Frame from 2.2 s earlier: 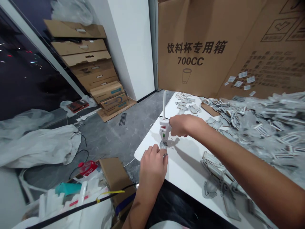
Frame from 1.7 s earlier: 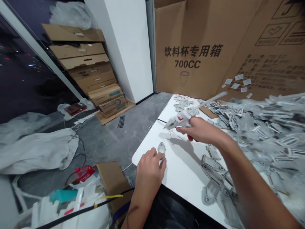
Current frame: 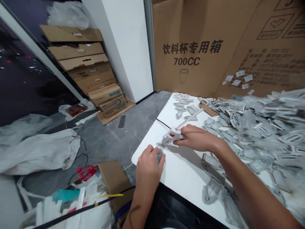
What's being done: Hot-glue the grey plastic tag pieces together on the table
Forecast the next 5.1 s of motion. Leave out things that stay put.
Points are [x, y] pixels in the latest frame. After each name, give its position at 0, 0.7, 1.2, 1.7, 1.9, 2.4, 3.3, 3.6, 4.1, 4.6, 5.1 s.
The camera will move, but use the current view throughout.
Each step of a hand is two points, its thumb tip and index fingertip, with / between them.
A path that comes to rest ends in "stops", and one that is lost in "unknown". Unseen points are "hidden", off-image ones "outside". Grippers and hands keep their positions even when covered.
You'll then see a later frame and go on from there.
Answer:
white hot glue gun: [172, 136] [172, 136] [171, 136] [171, 137] [171, 138] [170, 140] [171, 136] [161, 132] [165, 130] [219, 86] [253, 81]
grey plastic tag piece: [159, 153] [159, 153] [159, 153] [160, 153] [160, 152] [159, 152] [158, 155] [159, 154] [158, 153] [163, 151] [189, 126]
left hand: [161, 155]/[162, 154] [162, 156]/[162, 154] [161, 156]/[162, 153] [162, 156]/[163, 153] [162, 155]/[163, 154] [162, 156]/[162, 154] [161, 156]/[162, 154] [161, 156]/[162, 154] [160, 156]/[161, 152] [163, 156]/[164, 152] [179, 132]/[184, 131]
right hand: [175, 142]/[184, 143] [176, 142]/[185, 144] [177, 141]/[183, 143] [178, 143]/[180, 147] [179, 144]/[180, 146] [180, 145]/[180, 147] [177, 141]/[181, 142] [169, 136]/[169, 131] [174, 137]/[174, 134] [203, 94]/[199, 93] [237, 76]/[238, 77]

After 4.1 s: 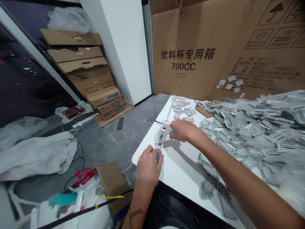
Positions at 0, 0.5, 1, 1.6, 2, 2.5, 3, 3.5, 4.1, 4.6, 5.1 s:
white hot glue gun: [164, 131] [211, 91] [240, 87] [250, 82] [249, 82] [211, 88] [176, 130] [170, 133] stops
grey plastic tag piece: [158, 152] [162, 150] [186, 126] [189, 113] [196, 114] hidden hidden hidden hidden hidden hidden
grey plastic tag piece: hidden [209, 159] [209, 159] [209, 159] [211, 159] [162, 147] [159, 146] [157, 148] stops
left hand: [160, 155]/[160, 153] [162, 156]/[163, 152] [177, 133]/[182, 132] [183, 118]/[187, 118] [212, 158]/[210, 154] [165, 147]/[161, 150] [159, 150]/[160, 148] [160, 150]/[162, 148] stops
right hand: [173, 137]/[173, 134] [198, 97]/[195, 97] [227, 83]/[228, 83] [235, 81]/[235, 77] [234, 82]/[231, 78] [204, 95]/[198, 103] [179, 137]/[186, 139] [176, 138]/[184, 140] stops

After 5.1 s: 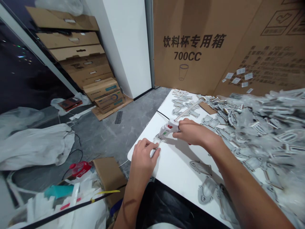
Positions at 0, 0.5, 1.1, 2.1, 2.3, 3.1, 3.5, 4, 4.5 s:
white hot glue gun: [169, 128] [169, 128] [168, 131] [189, 100] [184, 103] [178, 120] [178, 120] [175, 126] [175, 127]
grey plastic tag piece: [154, 146] [154, 146] [155, 146] [158, 144] [158, 144] [152, 146] [152, 149] stops
left hand: [158, 148]/[159, 147] [157, 148]/[158, 147] [157, 148]/[158, 147] [158, 154]/[162, 150] [158, 153]/[161, 155] [160, 151]/[146, 134] [153, 152]/[153, 141] [153, 155]/[158, 147] [154, 154]/[158, 147]
right hand: [175, 134]/[181, 138] [175, 134]/[180, 136] [175, 135]/[180, 138] [186, 107]/[190, 114] [180, 111]/[190, 118] [178, 126]/[182, 130] [177, 126]/[183, 130] [177, 133]/[182, 136] [176, 134]/[179, 136]

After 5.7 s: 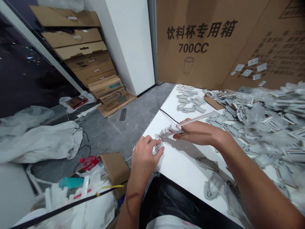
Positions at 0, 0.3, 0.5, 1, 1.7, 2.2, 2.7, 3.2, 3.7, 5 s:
white hot glue gun: [170, 130] [170, 131] [170, 131] [170, 130] [170, 130] [170, 130] [172, 128] [166, 134] hidden [283, 53]
grey plastic tag piece: [157, 146] [157, 147] [157, 147] [157, 147] [157, 146] [157, 146] [158, 145] [157, 147] [158, 141] [190, 115]
grey plastic tag piece: [219, 144] [219, 144] [219, 144] [219, 144] [219, 144] [219, 144] [219, 144] [219, 144] [219, 144] [198, 139]
left hand: [161, 147]/[162, 144] [161, 147]/[161, 144] [161, 147]/[161, 144] [161, 147]/[162, 144] [161, 147]/[162, 145] [161, 146]/[161, 144] [161, 146]/[161, 144] [161, 147]/[161, 145] [160, 146]/[160, 143] [196, 146]/[192, 148]

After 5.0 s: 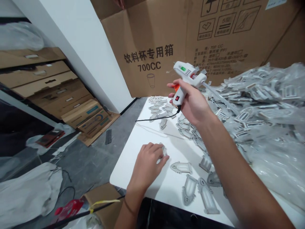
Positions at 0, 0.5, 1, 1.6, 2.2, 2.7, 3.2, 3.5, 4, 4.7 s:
white hot glue gun: [188, 76] [141, 140] [143, 158] stops
grey plastic tag piece: [163, 151] [130, 162] [129, 165] [129, 164] [129, 162] [128, 162] [126, 164] [125, 165] [125, 165] [127, 165]
left hand: [167, 157]/[165, 161] [135, 161]/[135, 157] [134, 167]/[136, 165] [134, 168]/[135, 164] [131, 171]/[135, 166] [131, 172]/[134, 167] [123, 164]/[127, 163] [120, 164]/[124, 163] [106, 166]/[111, 166] [132, 170]/[134, 166]
right hand: [177, 78]/[174, 85] [147, 140]/[150, 143] [148, 158]/[151, 159] [148, 160]/[153, 159] stops

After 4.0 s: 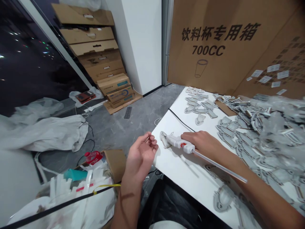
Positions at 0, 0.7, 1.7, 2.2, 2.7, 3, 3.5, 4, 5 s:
white hot glue gun: [180, 143] [180, 143] [180, 142] [180, 141] [181, 140] [181, 140] [180, 140] [210, 109] [202, 113]
left hand: [148, 134]/[151, 136] [165, 148]/[167, 145] [165, 147]/[167, 147] [165, 147]/[167, 147] [165, 146]/[166, 147] [165, 146]/[167, 148] [165, 147]/[167, 148] [165, 147]/[167, 147] [162, 142]/[167, 128]
right hand: [186, 147]/[190, 148] [185, 147]/[190, 149] [187, 143]/[191, 148] [188, 143]/[190, 147] [188, 142]/[190, 146] [189, 142]/[190, 146] [191, 141]/[190, 145] [204, 115]/[209, 123] [198, 117]/[204, 125]

